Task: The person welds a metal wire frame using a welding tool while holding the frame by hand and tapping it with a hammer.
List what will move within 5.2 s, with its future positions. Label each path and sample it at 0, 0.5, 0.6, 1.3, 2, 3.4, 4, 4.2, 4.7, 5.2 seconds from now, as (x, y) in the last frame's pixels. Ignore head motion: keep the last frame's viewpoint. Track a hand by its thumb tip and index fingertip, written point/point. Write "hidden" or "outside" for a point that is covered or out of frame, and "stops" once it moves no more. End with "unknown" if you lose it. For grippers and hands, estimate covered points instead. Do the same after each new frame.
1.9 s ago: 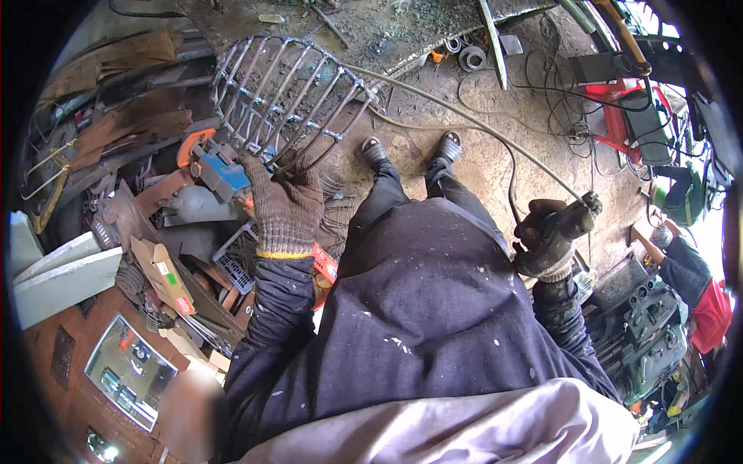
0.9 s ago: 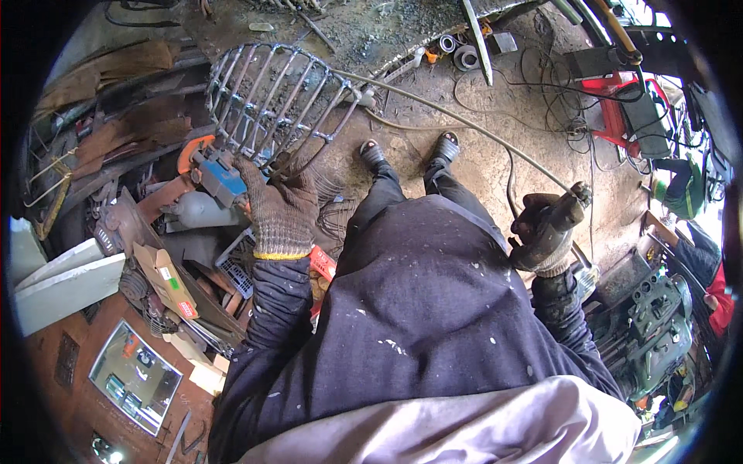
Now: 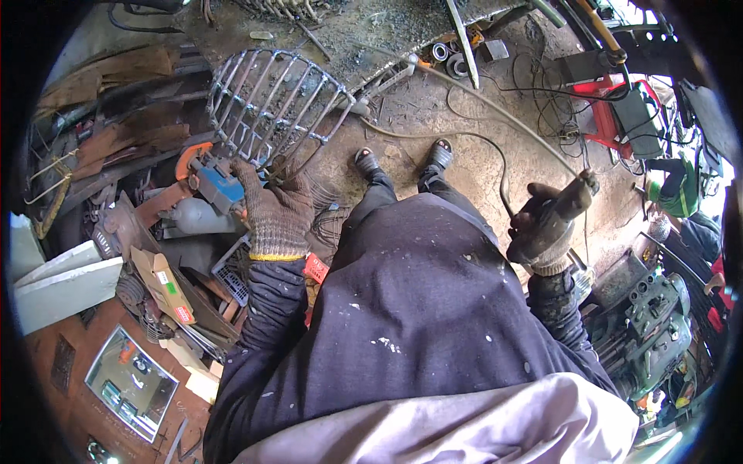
welding electrode holder with rod: (561, 211) (601, 196) (602, 178) (645, 167) (639, 171) (575, 216) (557, 212) (556, 212) (554, 212) (562, 215)
right hand: (517, 213)/(530, 191) (578, 210)/(596, 182) (584, 202)/(603, 169) (629, 200)/(644, 155) (631, 209)/(638, 165) (541, 221)/(551, 195) (525, 218)/(537, 197) (525, 224)/(545, 188) (523, 224)/(535, 200) (523, 224)/(534, 197)

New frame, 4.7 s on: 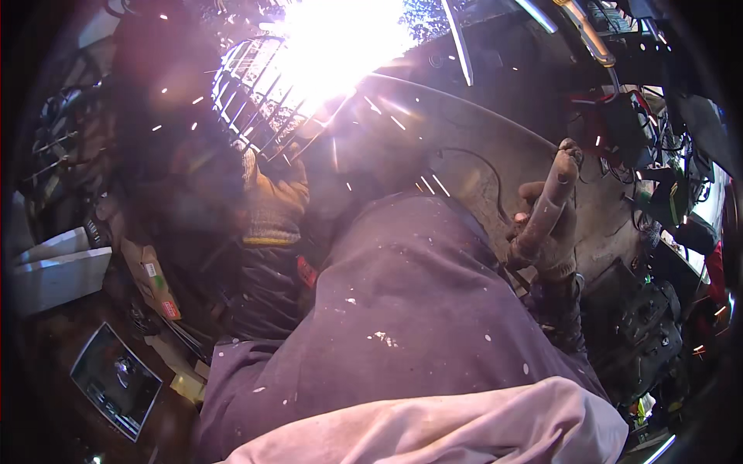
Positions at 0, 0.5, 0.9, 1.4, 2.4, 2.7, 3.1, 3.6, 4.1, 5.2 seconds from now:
welding electrode holder with rod: (546, 204) (554, 206) (546, 206) (544, 205) (552, 204) (547, 205) (547, 204) (541, 202) (568, 206) (573, 206)
left hand: (246, 149)/(270, 145) (236, 143)/(269, 133) (236, 143)/(269, 124) (241, 138)/(274, 127) (237, 142)/(277, 124) (236, 141)/(273, 125) (239, 143)/(271, 126) (239, 139)/(272, 127) (243, 140)/(274, 127) (250, 143)/(260, 157)
right hand: (515, 215)/(527, 193) (516, 215)/(526, 190) (512, 217)/(522, 194) (511, 216)/(521, 192) (515, 209)/(524, 187) (512, 215)/(522, 192) (511, 215)/(523, 190) (512, 208)/(521, 186) (523, 205)/(531, 185) (533, 205)/(540, 186)

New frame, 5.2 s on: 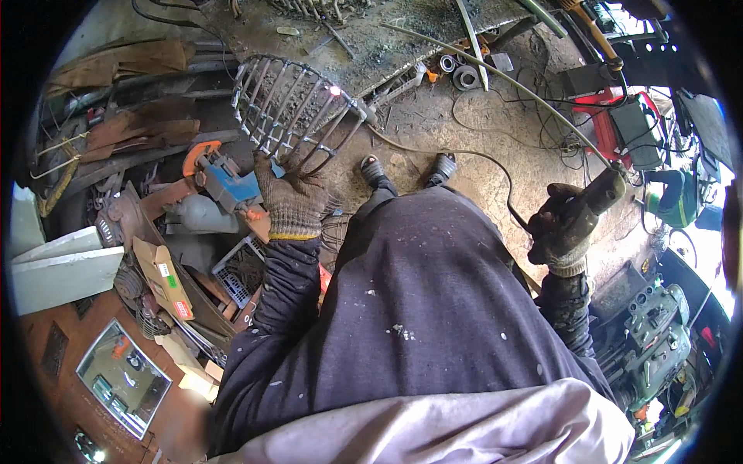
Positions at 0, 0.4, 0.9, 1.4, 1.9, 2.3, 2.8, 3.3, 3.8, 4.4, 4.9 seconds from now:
metal wire cage frame: (296, 111) (297, 114) (281, 115) (275, 113) (267, 124) (288, 125) (310, 115) (300, 106) (273, 112) (288, 110) (287, 112)
welding electrode holder with rod: (584, 209) (588, 210) (623, 215) (694, 223) (694, 104) (669, 50) (669, 61) (683, 156) (647, 201) (567, 206) (556, 199)
left hand: (268, 146)/(278, 160) (263, 147)/(275, 153) (238, 150)/(259, 152) (231, 153)/(254, 146) (241, 164)/(264, 149) (252, 199)/(267, 169) (261, 162)/(300, 154) (262, 136)/(291, 122) (237, 155)/(260, 117) (254, 139)/(279, 115) (257, 135)/(274, 118)
right hand: (545, 207)/(551, 189) (546, 208)/(553, 187) (602, 213)/(589, 184) (665, 188)/(671, 182) unknown

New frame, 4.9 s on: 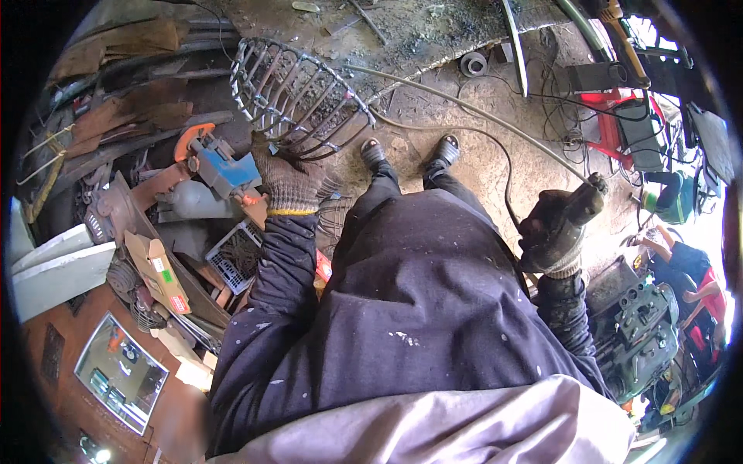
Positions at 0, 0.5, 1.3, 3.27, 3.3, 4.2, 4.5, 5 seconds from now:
left hand: (263, 123)/(281, 105) (262, 123)/(281, 109) (256, 133)/(272, 125) (262, 127)/(279, 109) (261, 128)/(278, 110) (265, 124)/(280, 108) (267, 120)/(287, 105) (270, 131)/(298, 122)
right hand: (532, 219)/(539, 199) (527, 216)/(535, 193) (529, 213)/(534, 193) (525, 214)/(531, 197) (522, 215)/(530, 198) (536, 200)/(534, 194) (534, 202)/(535, 194) (522, 214)/(531, 198)

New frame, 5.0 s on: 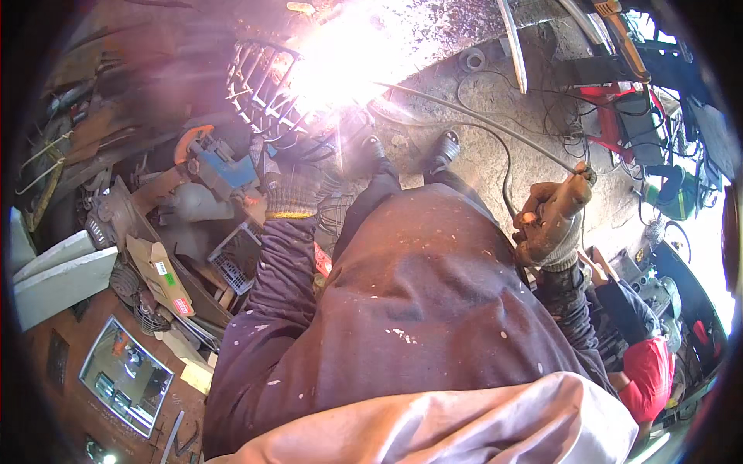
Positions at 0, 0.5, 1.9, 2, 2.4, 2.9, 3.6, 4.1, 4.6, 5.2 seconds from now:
metal wire cage frame: (294, 99) (294, 102) (293, 106) (294, 105) (294, 98) (266, 114) (294, 109) (302, 115) stops
welding electrode holder with rod: (564, 205) (568, 205) (593, 205) (608, 206) (673, 242) hidden hidden hidden (672, 57) (672, 57)
metal chipping hammer: (512, 37) (512, 37) (512, 37) (512, 37) (512, 37) (512, 37) (512, 37) (512, 37) (512, 37) (523, 5)
left hand: (267, 137)/(295, 127) (263, 134)/(272, 126) (257, 135)/(273, 122) (257, 133)/(277, 112) (256, 137)/(274, 122) (239, 143)/(254, 135) (258, 156)/(274, 148) (262, 160)/(287, 168) (263, 162)/(286, 170) (257, 151)/(279, 165)
right hand: (521, 212)/(530, 195) (523, 219)/(531, 196) (548, 213)/(561, 181) (569, 207)/(577, 175) (674, 231)/(666, 196) unknown

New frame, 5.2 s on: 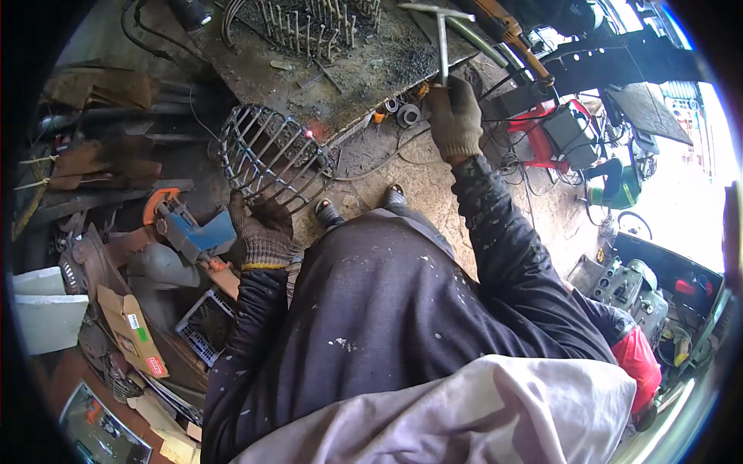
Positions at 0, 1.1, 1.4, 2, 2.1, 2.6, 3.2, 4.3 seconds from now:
metal chipping hammer: (442, 49) (360, 136) (361, 135) (365, 132) (375, 128) (375, 133) (368, 136) (347, 135)
right hand: (436, 88)/(442, 82) (387, 169)/(383, 145) (384, 170)/(381, 149) (382, 171)/(379, 152) (388, 169)/(383, 149) (387, 171)/(381, 150) (382, 174)/(376, 150) (372, 168)/(367, 145)

